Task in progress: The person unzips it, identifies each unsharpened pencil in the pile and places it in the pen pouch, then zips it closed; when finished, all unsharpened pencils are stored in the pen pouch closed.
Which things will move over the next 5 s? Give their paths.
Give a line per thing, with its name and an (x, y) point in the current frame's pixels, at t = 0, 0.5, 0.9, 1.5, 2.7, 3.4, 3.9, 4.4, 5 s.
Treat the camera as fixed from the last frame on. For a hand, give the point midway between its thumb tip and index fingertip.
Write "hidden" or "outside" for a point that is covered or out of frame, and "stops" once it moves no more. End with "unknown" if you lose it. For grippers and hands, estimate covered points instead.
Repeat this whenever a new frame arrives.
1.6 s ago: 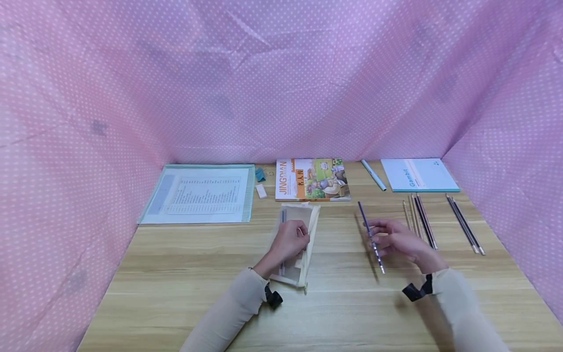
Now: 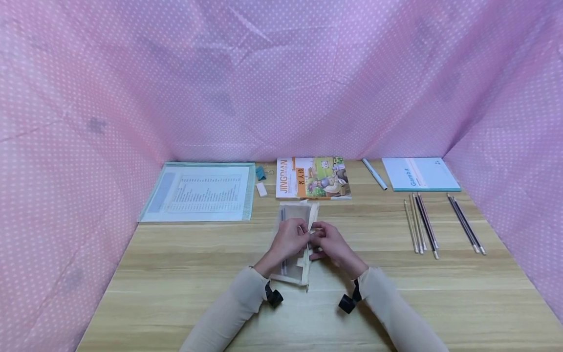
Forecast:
red striped pencil: (428, 220) (428, 220) (428, 220) (428, 220) (435, 221) (450, 222) (459, 222) stops
right hand: (308, 235) (318, 234) (353, 222) (412, 211) (444, 222) (455, 230) (470, 229) (448, 219) (434, 220)

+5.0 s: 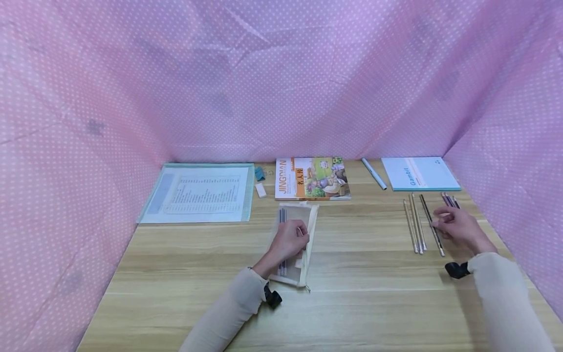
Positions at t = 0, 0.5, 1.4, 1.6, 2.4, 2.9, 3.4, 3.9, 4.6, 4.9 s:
dark green pencil: (433, 225) (435, 226) (422, 223) (411, 226) (353, 250) (325, 251) (311, 245) (305, 236) hidden hidden
right hand: (434, 219) (435, 222) (419, 220) (409, 222) (347, 245) (318, 241) (309, 233) (307, 234) (307, 239) (321, 233)

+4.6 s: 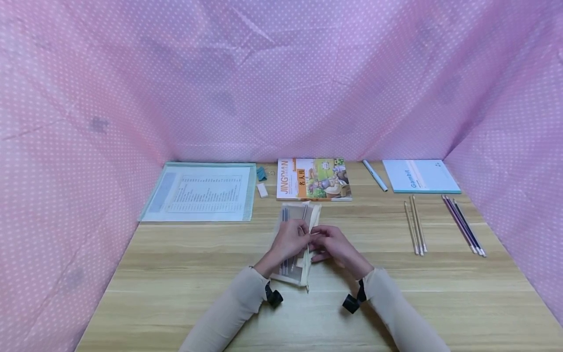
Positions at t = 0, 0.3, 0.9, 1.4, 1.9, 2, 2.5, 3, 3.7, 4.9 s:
natural wood pencil: (420, 223) (420, 223) (420, 223) (420, 223) (424, 223) (425, 223) (436, 224) (448, 225) (457, 225) hidden
natural wood pencil: (416, 225) (416, 225) (416, 225) (416, 225) (416, 225) (416, 225) (416, 225) (416, 225) (416, 225) (435, 226)
right hand: (308, 238) (322, 233) (386, 213) (427, 216) (429, 222) (431, 222) (438, 227) (459, 226) (458, 217) (435, 225)

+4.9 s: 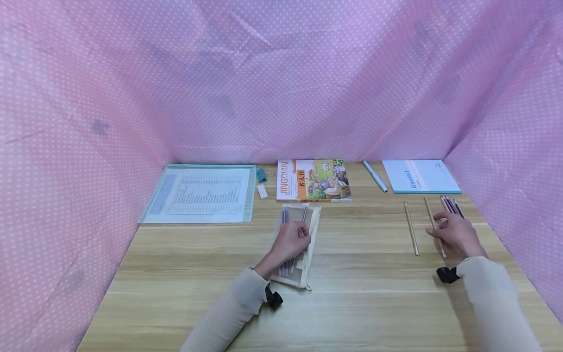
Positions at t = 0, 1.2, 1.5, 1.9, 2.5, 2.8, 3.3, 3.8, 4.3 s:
natural wood pencil: (435, 227) (406, 229) (398, 229) (369, 242) (333, 250) (322, 249) (310, 246) hidden hidden

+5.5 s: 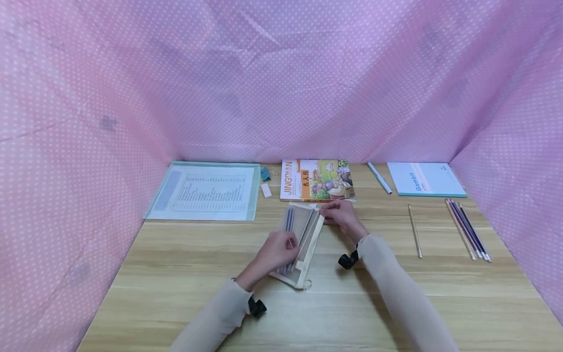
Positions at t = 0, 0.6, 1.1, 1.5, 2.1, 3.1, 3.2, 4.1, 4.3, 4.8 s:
mesh zipper pen pouch: (296, 244) (294, 245) (293, 244) (291, 249) (305, 247) (313, 222) stops
left hand: (296, 253) (288, 296) (287, 294) (275, 290) (270, 271) (275, 231) stops
right hand: (320, 211) (321, 211) (321, 213) (328, 224) (345, 242) (350, 237) (350, 236) (288, 254) (274, 256) (277, 247)

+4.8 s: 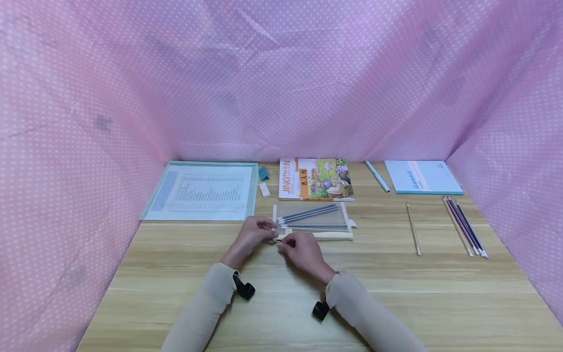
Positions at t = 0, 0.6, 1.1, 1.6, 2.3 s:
right hand: (276, 249) (283, 247) (308, 246) (331, 243) (353, 241)

